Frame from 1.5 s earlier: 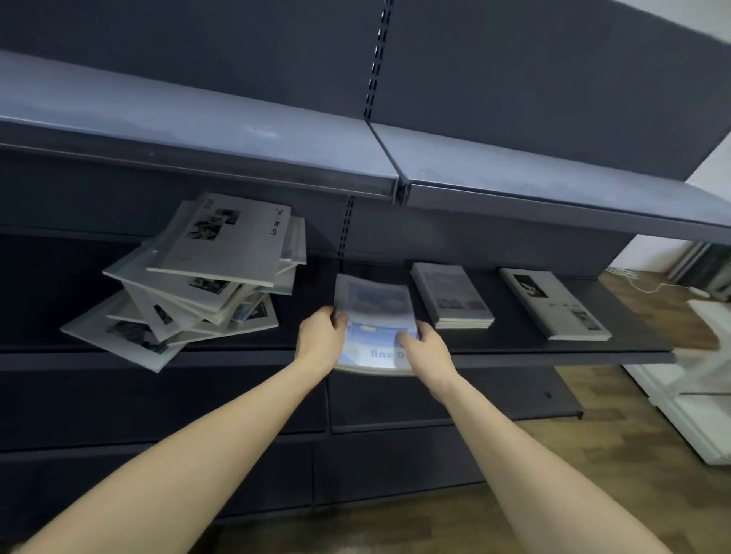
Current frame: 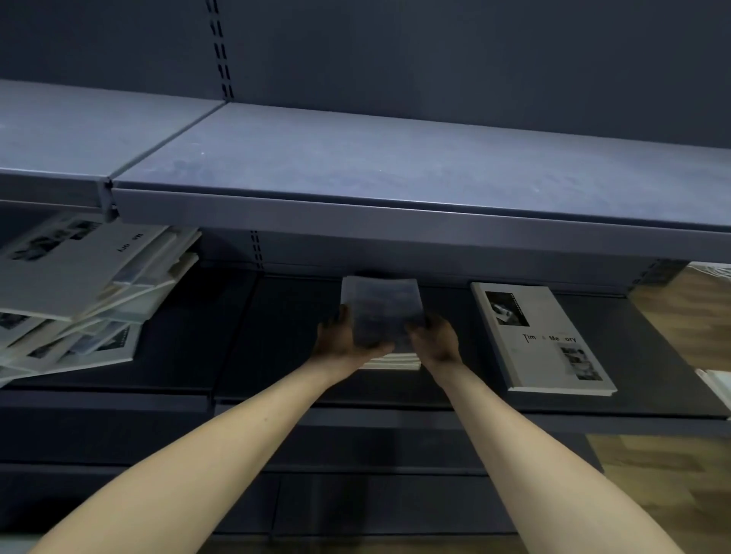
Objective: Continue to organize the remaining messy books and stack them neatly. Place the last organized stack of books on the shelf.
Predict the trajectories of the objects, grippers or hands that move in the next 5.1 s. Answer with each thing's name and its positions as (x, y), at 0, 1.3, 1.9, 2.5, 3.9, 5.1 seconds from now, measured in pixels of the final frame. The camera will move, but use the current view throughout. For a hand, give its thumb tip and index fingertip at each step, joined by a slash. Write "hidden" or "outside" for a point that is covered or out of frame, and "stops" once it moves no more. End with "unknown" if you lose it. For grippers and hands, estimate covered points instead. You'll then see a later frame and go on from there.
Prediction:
left hand: (396, 344)/(362, 311) (387, 368)/(355, 305) (365, 375)/(341, 304) (352, 362)/(340, 299) (258, 359)/(244, 313) outside
right hand: (409, 319)/(410, 320) (375, 366)/(406, 305) (390, 371)/(408, 305) (390, 376)/(406, 310) (264, 370)/(275, 337) (42, 296)/(96, 280)

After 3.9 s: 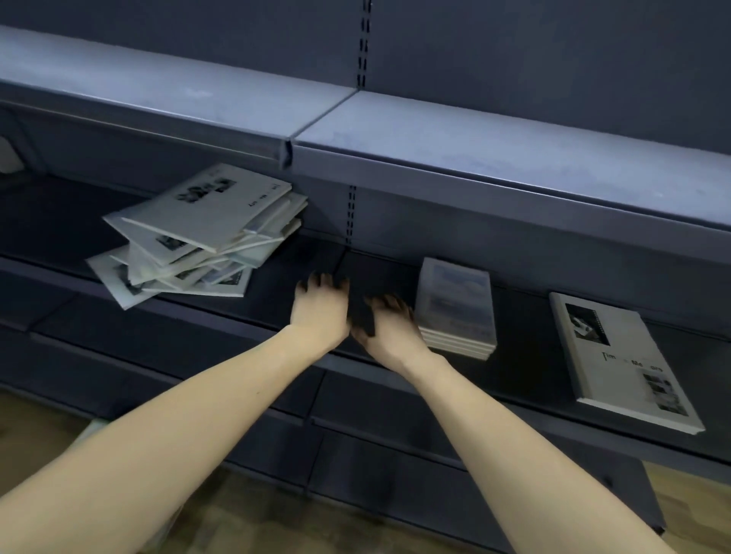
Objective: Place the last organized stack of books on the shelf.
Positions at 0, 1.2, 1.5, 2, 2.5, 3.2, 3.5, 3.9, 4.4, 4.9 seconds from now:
large white photo-cover notebook: (208, 203) (208, 203) (218, 204) (220, 215) (237, 232) (342, 309) (424, 360) (541, 426) (636, 446) (642, 403)
left hand: (349, 313)/(342, 272) (153, 268)/(138, 225) (144, 253)/(132, 205) (122, 246)/(131, 219) (146, 270)/(154, 235) (252, 325)/(267, 270) (328, 367)/(344, 309) (425, 430)/(436, 369) (515, 437)/(529, 379) (543, 405)/(552, 359)
right hand: (353, 322)/(364, 299) (202, 229)/(236, 224) (198, 219)/(255, 211) (220, 231)/(243, 226) (244, 265)/(261, 241) (364, 364)/(382, 330) (459, 437)/(468, 388) (602, 523)/(606, 464) (703, 541)/(700, 483) (712, 459)/(728, 436)

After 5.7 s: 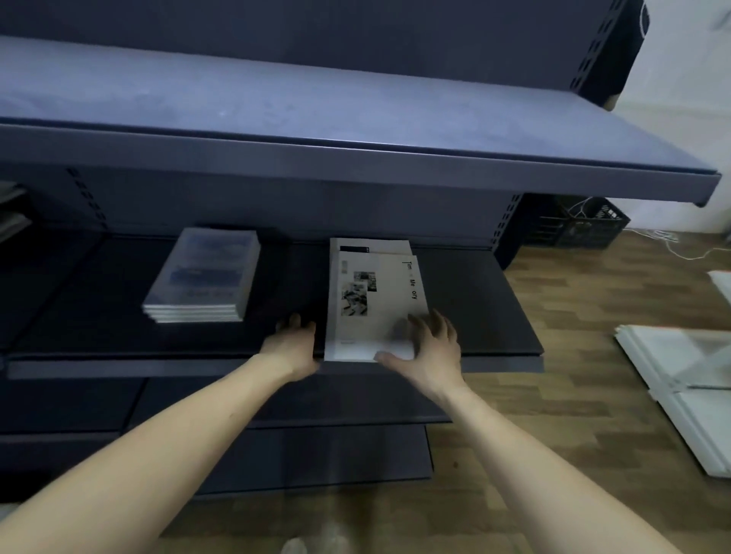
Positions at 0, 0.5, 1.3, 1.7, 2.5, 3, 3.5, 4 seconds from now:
large white photo-cover notebook: (375, 306) (374, 291) (373, 288) (372, 287) (373, 286) (372, 286) (371, 285) (378, 280)
left hand: (317, 364)/(312, 320) (324, 360)/(315, 309) (331, 349)/(319, 308) (331, 349)/(318, 310) (332, 350)/(318, 308) (330, 351)/(318, 308) (328, 350)/(316, 307) (310, 351)/(296, 310)
right hand: (380, 352)/(411, 315) (376, 341)/(404, 296) (374, 332)/(404, 290) (375, 335)/(402, 289) (381, 342)/(402, 288) (369, 340)/(407, 284) (368, 341)/(407, 284) (335, 336)/(351, 302)

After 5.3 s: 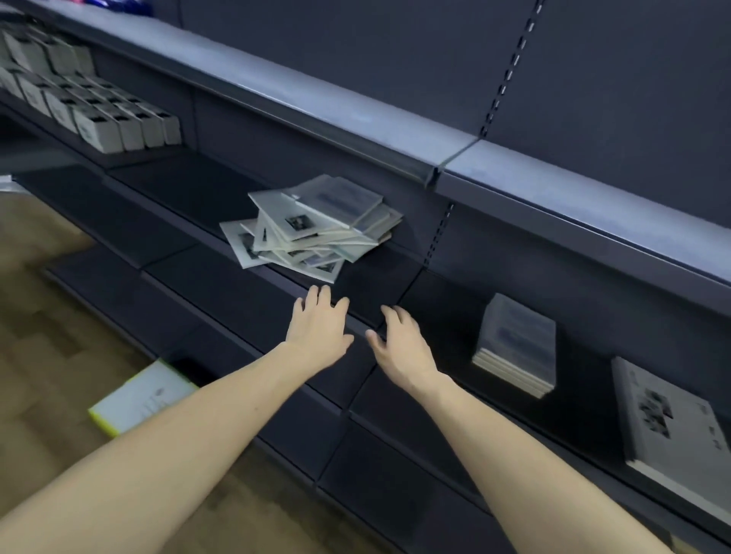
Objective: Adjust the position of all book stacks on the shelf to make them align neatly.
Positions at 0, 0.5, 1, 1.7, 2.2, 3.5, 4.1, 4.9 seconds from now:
blue sky-cover notebook: (340, 200) (340, 200) (340, 200) (340, 200) (342, 206) (392, 238) (394, 232) (349, 218)
blue sky-cover notebook: hidden hidden hidden hidden hidden (330, 192) (321, 188) (299, 191)
left hand: (353, 332)/(344, 294) (306, 265)/(296, 246) (304, 218)/(298, 206) (299, 224)/(295, 197) (297, 223)/(289, 189) (339, 236)/(349, 210) (319, 226)/(334, 221) (289, 207)/(291, 200)
right hand: (369, 328)/(384, 305) (326, 255)/(338, 233) (330, 228)/(346, 207) (335, 226)/(335, 229) (318, 216)/(358, 218) (397, 247)/(397, 244) (397, 246)/(395, 242) (341, 213)/(355, 219)

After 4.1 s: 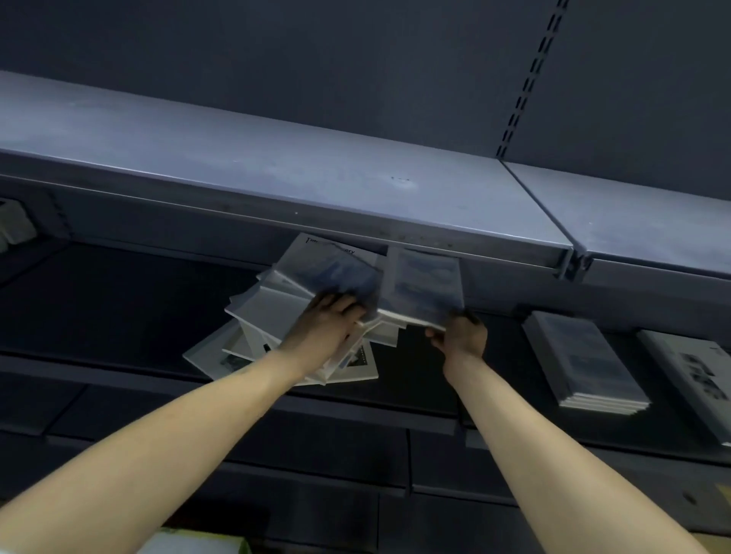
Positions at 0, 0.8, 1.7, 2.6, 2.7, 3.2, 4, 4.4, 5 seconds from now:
blue sky-cover notebook: (421, 288) (361, 288) (349, 326) (448, 351) (452, 352) (445, 351) (440, 351) (452, 346) (445, 369)
blue sky-cover notebook: (331, 272) (295, 281) (288, 302) (394, 328) (406, 335) hidden hidden hidden hidden
left hand: (351, 325)/(363, 309) (294, 310)/(289, 297) (322, 331)/(286, 304) (404, 362)/(389, 337) (412, 365)/(402, 342) (442, 360)/(418, 326) (422, 371)/(415, 348) (427, 364)/(418, 337) (439, 424)/(433, 398)
right hand: (455, 317)/(447, 310) (376, 300)/(388, 298) (373, 358)/(376, 334) (461, 362)/(468, 355) (468, 360)/(476, 350) (473, 356)/(489, 332) (459, 374)/(467, 352) (470, 377)/(473, 371) (442, 429)/(463, 396)

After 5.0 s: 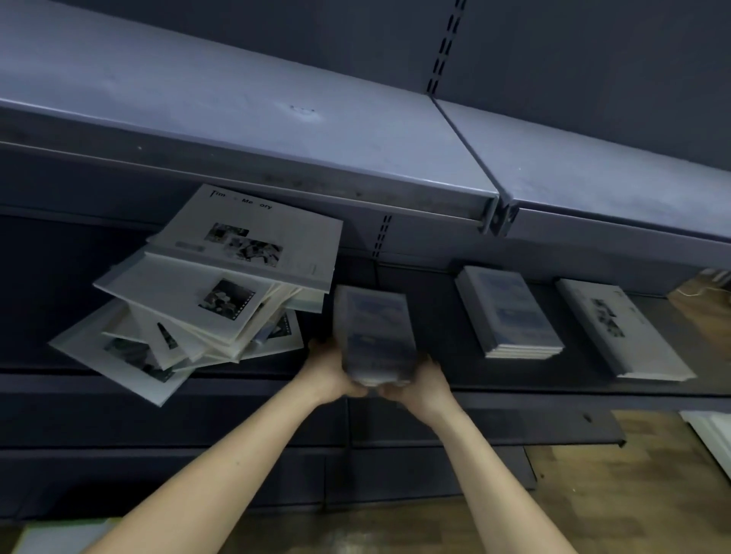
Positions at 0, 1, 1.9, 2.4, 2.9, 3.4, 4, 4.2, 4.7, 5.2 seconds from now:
blue sky-cover notebook: (376, 332) (459, 305) (512, 298) (514, 298) (504, 297) (515, 300) stops
large white photo-cover notebook: (249, 236) (249, 236) (249, 236) (249, 236) (249, 236) (249, 236) (249, 236) (249, 236) (249, 236) (276, 251)
left hand: (368, 391)/(362, 364) (471, 365)/(445, 317) (523, 343)/(515, 301) (541, 332)/(512, 303) (518, 319)/(491, 294) (517, 336)/(491, 318) (443, 322)/(419, 293) (391, 315)/(371, 278) (267, 315)/(241, 273) (258, 323)/(229, 283)
right hand: (372, 394)/(395, 358) (480, 357)/(498, 313) (537, 346)/(547, 314) (548, 324)/(555, 298) (536, 324)/(541, 300) (542, 325)/(549, 300) (453, 328)/(450, 296) (409, 320)/(408, 288) (303, 287)/(310, 275) (307, 300)/(343, 280)

